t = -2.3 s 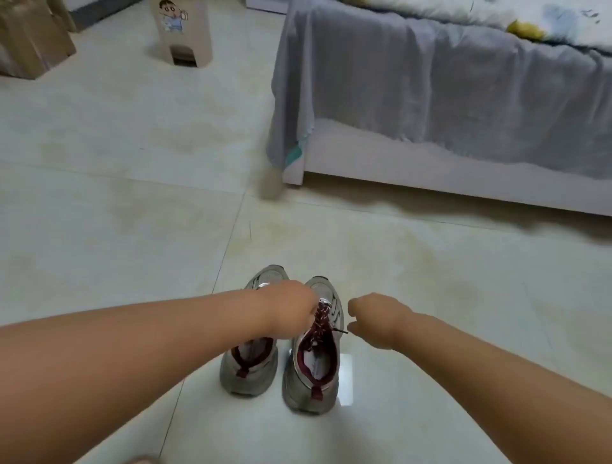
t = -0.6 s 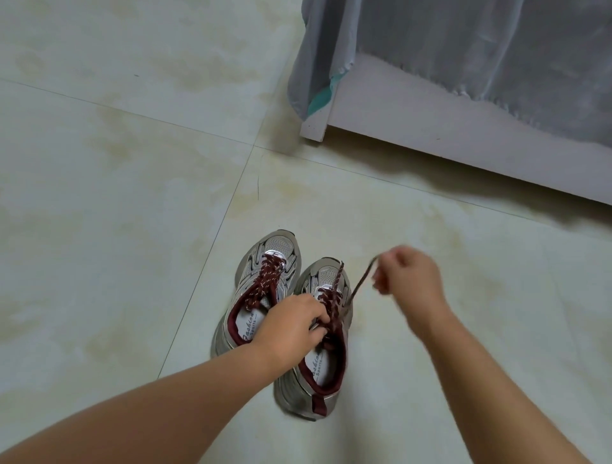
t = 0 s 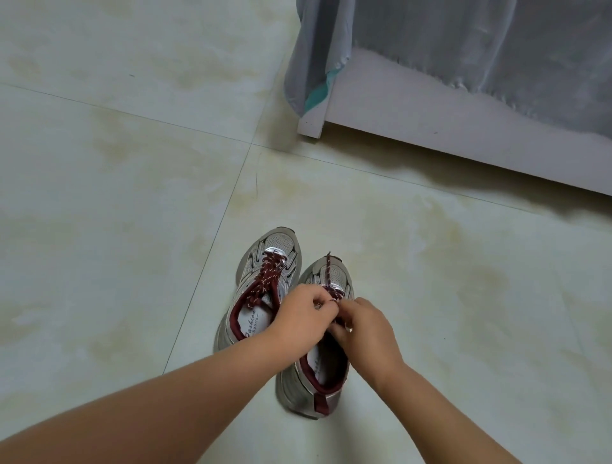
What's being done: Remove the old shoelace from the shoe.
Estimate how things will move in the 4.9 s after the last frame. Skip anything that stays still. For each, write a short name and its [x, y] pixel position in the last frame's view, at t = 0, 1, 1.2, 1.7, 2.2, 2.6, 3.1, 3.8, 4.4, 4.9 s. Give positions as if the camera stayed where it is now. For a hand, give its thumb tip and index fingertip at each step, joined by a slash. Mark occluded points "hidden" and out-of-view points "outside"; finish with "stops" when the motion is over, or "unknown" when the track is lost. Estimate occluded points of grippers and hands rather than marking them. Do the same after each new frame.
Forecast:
maroon speckled shoelace: [333, 297] [326, 306] [321, 302] [327, 311] [320, 313] [332, 309] [346, 302] [337, 321] [340, 311] [333, 303]
left hand: [333, 302]/[336, 312] [307, 308]/[306, 299] [313, 318]/[310, 303] [314, 321]/[308, 306] [310, 326]/[307, 314] [309, 326]/[310, 311] [308, 328]/[308, 315] [316, 325]/[309, 307] [317, 334]/[313, 318] [316, 334]/[313, 320]
right hand: [328, 323]/[331, 319] [348, 299]/[350, 284] [325, 311]/[312, 309] [314, 311]/[318, 307] [307, 318]/[319, 323] [339, 286]/[339, 292] [384, 262]/[385, 265] [331, 328]/[344, 339] [333, 328]/[348, 330] [348, 307]/[355, 312]

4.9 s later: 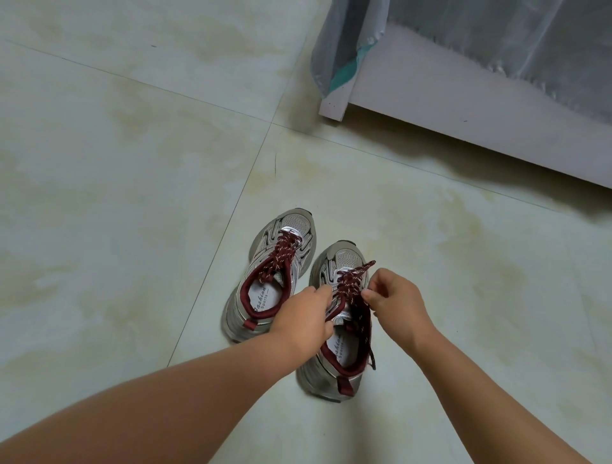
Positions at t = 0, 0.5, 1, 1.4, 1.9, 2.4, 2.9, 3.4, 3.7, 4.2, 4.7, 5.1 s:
maroon speckled shoelace: [351, 287] [354, 292] [357, 289] [357, 285] [351, 292] [343, 292] [342, 293] [353, 288] [343, 283] [360, 286] [366, 280] [356, 288]
left hand: [331, 316]/[329, 302] [327, 318]/[325, 300] [326, 317]/[324, 300] [325, 318]/[323, 299] [333, 332]/[327, 302] [335, 312]/[332, 293] [333, 313]/[331, 295] stops
right hand: [365, 291]/[374, 296] [361, 307]/[371, 318] [373, 297]/[378, 311] [366, 303]/[372, 316] [368, 283]/[369, 280] [357, 289]/[347, 292] [343, 279]/[348, 288] [365, 266]/[360, 275] [331, 288]/[335, 293] [410, 246]/[402, 248] [387, 248]/[386, 255] [356, 305]/[361, 316]

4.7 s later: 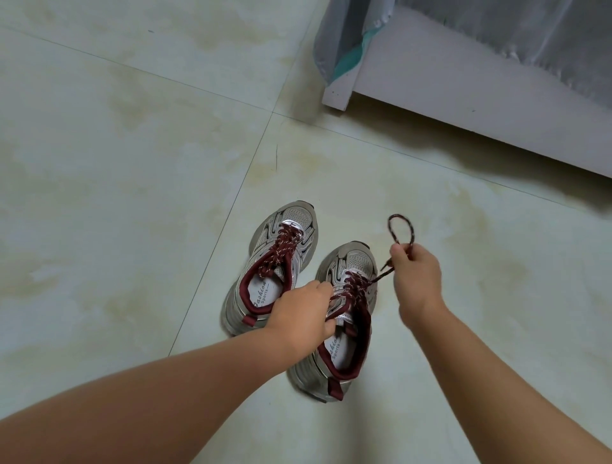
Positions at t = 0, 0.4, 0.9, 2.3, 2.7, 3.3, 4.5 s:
maroon speckled shoelace: [368, 276] [358, 284] [357, 283] [370, 279] [365, 280] [356, 278] [358, 288]
right hand: [391, 243]/[390, 250] [358, 301]/[363, 312] [355, 297]/[363, 313] [406, 277]/[401, 289] [376, 295]/[376, 304] [372, 326]/[362, 314] [357, 266]/[356, 275]

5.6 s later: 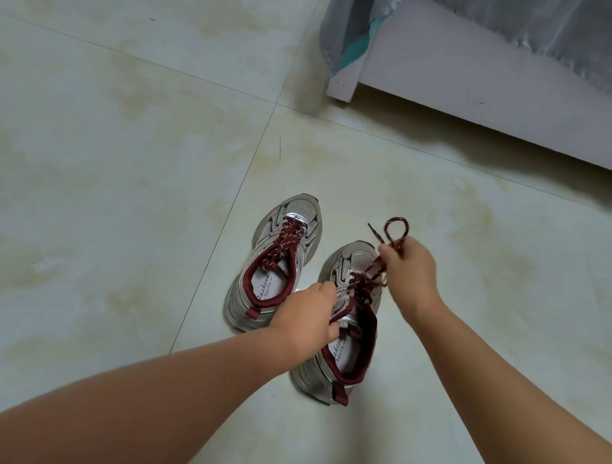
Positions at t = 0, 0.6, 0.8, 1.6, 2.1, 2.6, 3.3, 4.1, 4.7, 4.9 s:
maroon speckled shoelace: [373, 270] [363, 280] [365, 279] [364, 281] [366, 283] [366, 283] [363, 281] [347, 288] [349, 294] [347, 294]
right hand: [381, 242]/[379, 250] [366, 254]/[367, 264] [371, 285]/[381, 299] [375, 288]/[379, 301] [401, 274]/[402, 288] [418, 269]/[413, 279] [375, 294]/[374, 307] [359, 288]/[354, 284] [358, 280]/[356, 275] [355, 273]/[357, 282]

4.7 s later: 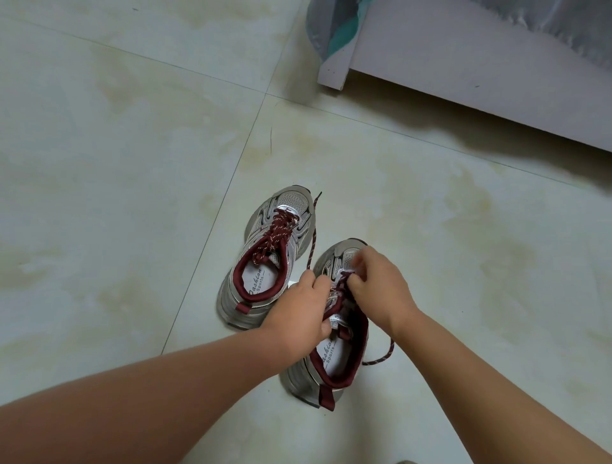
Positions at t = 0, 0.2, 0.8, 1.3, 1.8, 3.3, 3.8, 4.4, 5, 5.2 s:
maroon speckled shoelace: [342, 285] [341, 286] [352, 280] [337, 282] [342, 285] [349, 279] [344, 273] stops
right hand: [352, 271]/[350, 266] [348, 264]/[350, 274] [383, 243]/[374, 246] [339, 279]/[354, 290] [359, 275]/[357, 261] [353, 293]/[361, 299] [349, 290]/[353, 297] [367, 259]/[372, 268] [346, 291]/[355, 305] [383, 258]/[386, 274]

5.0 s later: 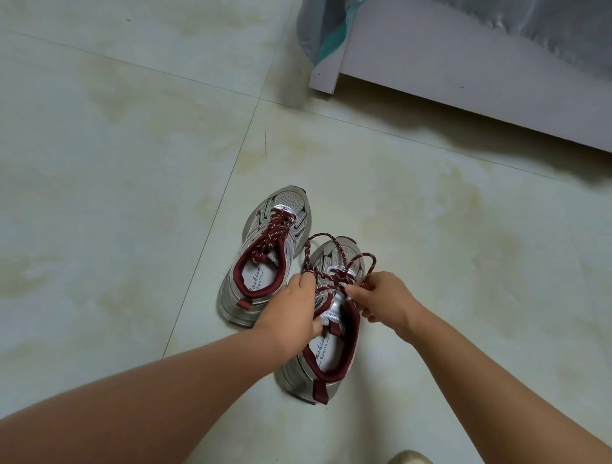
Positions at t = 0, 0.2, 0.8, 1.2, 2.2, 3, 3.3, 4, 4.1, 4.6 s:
maroon speckled shoelace: [344, 272] [346, 269] [349, 268] [347, 270] [337, 275] [332, 270] [348, 270] [331, 261] [329, 268] [336, 268]
right hand: [345, 286]/[353, 299] [379, 253]/[382, 267] [387, 245]/[386, 260] [400, 251]/[400, 256] [358, 262]/[363, 271] [331, 269]/[330, 268] [358, 230]/[361, 235] [326, 266]/[339, 268] [330, 270]/[340, 274] [329, 271]/[344, 275]

